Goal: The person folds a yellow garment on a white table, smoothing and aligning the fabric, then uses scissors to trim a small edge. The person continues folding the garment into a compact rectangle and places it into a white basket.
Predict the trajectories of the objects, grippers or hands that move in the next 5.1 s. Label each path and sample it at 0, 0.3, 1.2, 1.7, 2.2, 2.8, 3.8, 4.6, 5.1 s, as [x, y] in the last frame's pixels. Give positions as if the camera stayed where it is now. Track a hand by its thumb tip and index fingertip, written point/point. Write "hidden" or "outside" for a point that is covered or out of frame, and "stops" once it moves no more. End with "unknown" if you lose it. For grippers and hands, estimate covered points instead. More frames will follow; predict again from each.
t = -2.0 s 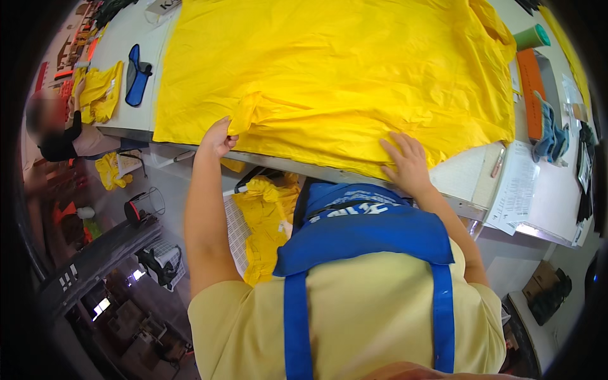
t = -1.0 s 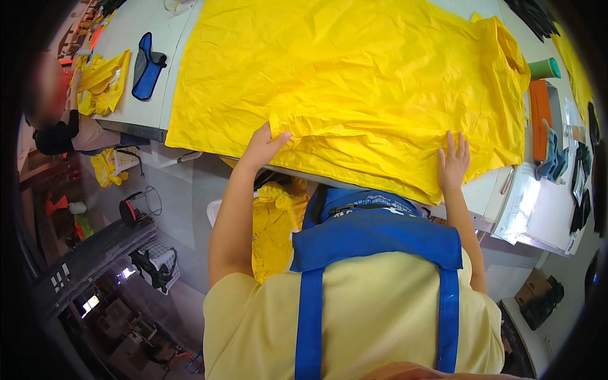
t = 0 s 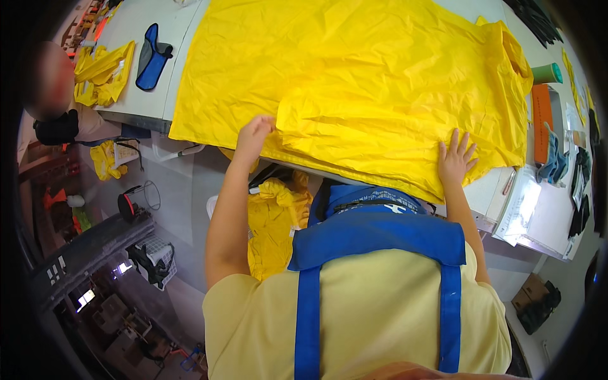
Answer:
yellow raincoat: [351, 93] [348, 90] [337, 72] [351, 57] [353, 69] [350, 99] [386, 77] [367, 85] [330, 86]
left hand: [274, 126]/[274, 119] [310, 115]/[301, 93] [302, 28]/[298, 12] outside [257, 59]/[248, 41] [219, 143]/[208, 147] [347, 81]/[348, 59] [391, 124]/[394, 101] [190, 127]/[186, 127]
right hand: [442, 144]/[456, 130] [440, 149]/[452, 133] [449, 161]/[461, 146] [446, 165]/[459, 151] [445, 160]/[458, 144] [460, 198]/[461, 183] [468, 89]/[474, 87] [466, 139]/[472, 122] [441, 136]/[444, 118]

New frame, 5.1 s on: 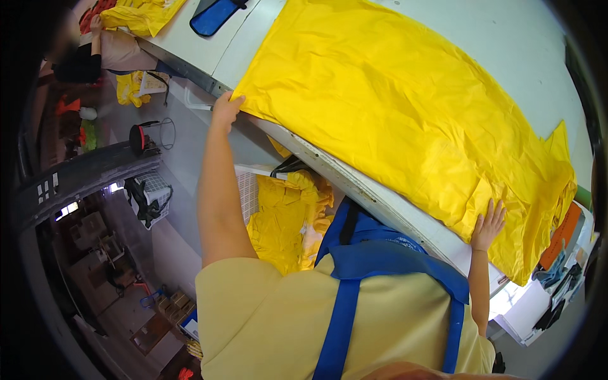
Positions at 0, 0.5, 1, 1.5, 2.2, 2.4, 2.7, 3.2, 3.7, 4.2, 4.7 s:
yellow raincoat: [418, 128] [412, 118] [461, 145] [484, 160] [496, 184] [496, 180] [500, 186] [495, 172] [498, 160] [507, 193] [521, 204]
left hand: [241, 95]/[235, 93] [367, 68]/[372, 46] [366, 20]/outside [528, 201]/[541, 187] [502, 133]/[497, 125] [504, 122]/[498, 113] [541, 147]/[533, 142] [530, 121]/[535, 109] [485, 136]/[489, 111] [523, 186]/[521, 187] [521, 213]/[530, 211]
right hand: [482, 214]/[492, 200] [478, 219]/[490, 204] [492, 218]/[504, 205] [589, 168]/[589, 163] [534, 228]/[539, 224] [534, 230]/[537, 227] [540, 232]/[541, 231] [532, 235]/[534, 229] [504, 161]/[512, 147] [535, 207]/[527, 202] [529, 224]/[528, 222]

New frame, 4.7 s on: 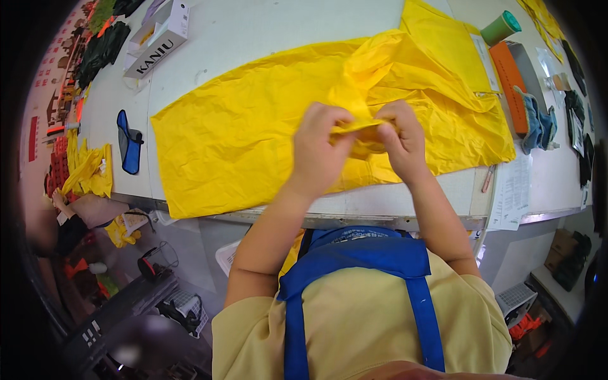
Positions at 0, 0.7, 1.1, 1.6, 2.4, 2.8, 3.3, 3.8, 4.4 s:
yellow raincoat: [333, 123] [328, 118] [307, 121] [306, 122] [302, 125] [294, 150] [341, 148] [339, 154] [334, 150]
left hand: [347, 128]/[343, 118] [247, 101]/[248, 98] [241, 105]/[236, 103] [224, 100]/[228, 109] [237, 84]/[235, 77] [231, 181]/[230, 179] [304, 190]/[296, 166] [331, 132]/[325, 134] [332, 130]/[331, 132]
right hand: [376, 125]/[378, 124] [390, 64]/[394, 44] [399, 44]/[395, 32] [394, 37]/[397, 36] [404, 45]/[400, 36] [457, 147]/[454, 142] [467, 140]/[463, 121] [503, 122]/[501, 104] [498, 189]/[501, 188]

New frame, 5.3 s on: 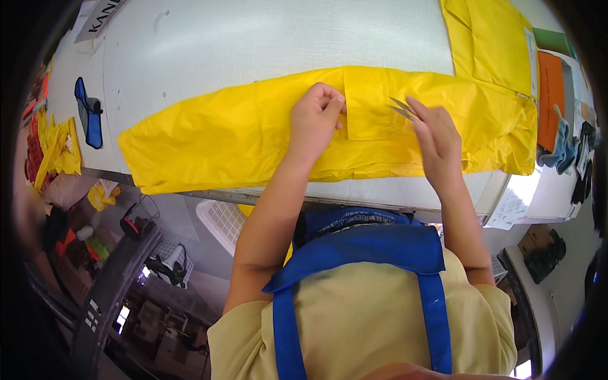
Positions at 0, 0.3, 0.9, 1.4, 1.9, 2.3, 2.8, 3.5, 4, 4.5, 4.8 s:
yellow raincoat: [347, 125] [345, 128] [353, 126] [380, 121] [386, 126] [387, 122] [342, 126] [276, 130] [247, 146] [219, 155] [232, 154]
small thread scissors: [406, 110] [361, 95] [432, 26] [447, 20] stops
left hand: [341, 99]/[341, 102] [343, 101]/[342, 104] [349, 117]/[337, 104] [373, 179]/[385, 151] [354, 168]/[372, 161] [358, 168]/[377, 162] [371, 172]/[385, 160] [169, 162]/[171, 161] [141, 191]/[139, 193] [115, 212]/[110, 214] [127, 218]/[124, 228]
right hand: [416, 127]/[413, 106] [372, 108]/[373, 88] [441, 42]/[440, 25] [527, 120]/[524, 100] [528, 114]/[527, 107] [520, 117]/[519, 108] [426, 155]/[432, 120] [412, 142]/[415, 116] [419, 141]/[419, 116] [425, 138]/[424, 113] [424, 140]/[424, 115]

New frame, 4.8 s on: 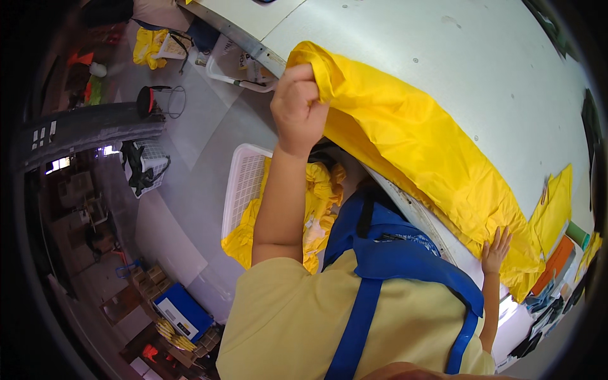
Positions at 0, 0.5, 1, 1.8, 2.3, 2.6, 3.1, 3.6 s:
yellow raincoat: [432, 157] [422, 150] [426, 148] [435, 172] [471, 171] [478, 169] [470, 172] [465, 183]
small thread scissors: [544, 190] [544, 190] [544, 190] [544, 190] [541, 181] [552, 171] [488, 142] [470, 152]
left hand: [330, 86]/[321, 88] [320, 98]/[310, 96] [298, 110]/[287, 101] [278, 87]/[278, 79] [402, 116]/[391, 109] [433, 136]/[420, 127] [437, 164]/[444, 168] [443, 192]/[443, 189]

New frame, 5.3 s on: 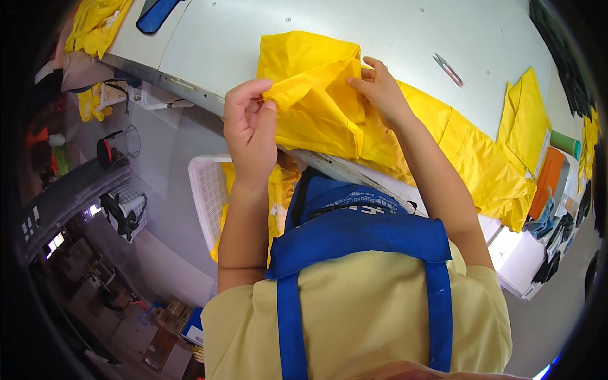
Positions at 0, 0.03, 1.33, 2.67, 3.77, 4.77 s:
yellow raincoat: [375, 128] [376, 127] [393, 124] [408, 131] [404, 127] [470, 162]
left hand: [270, 107]/[262, 86] [269, 107]/[261, 87] [313, 132]/[306, 103] [361, 159]/[387, 142] [276, 70]/[278, 51] [390, 125]/[382, 94]
right hand: [352, 78]/[361, 67] [350, 77]/[356, 66] [419, 94]/[406, 88] [432, 94]/[437, 87] [456, 129]/[448, 111] [530, 207]/[530, 197]

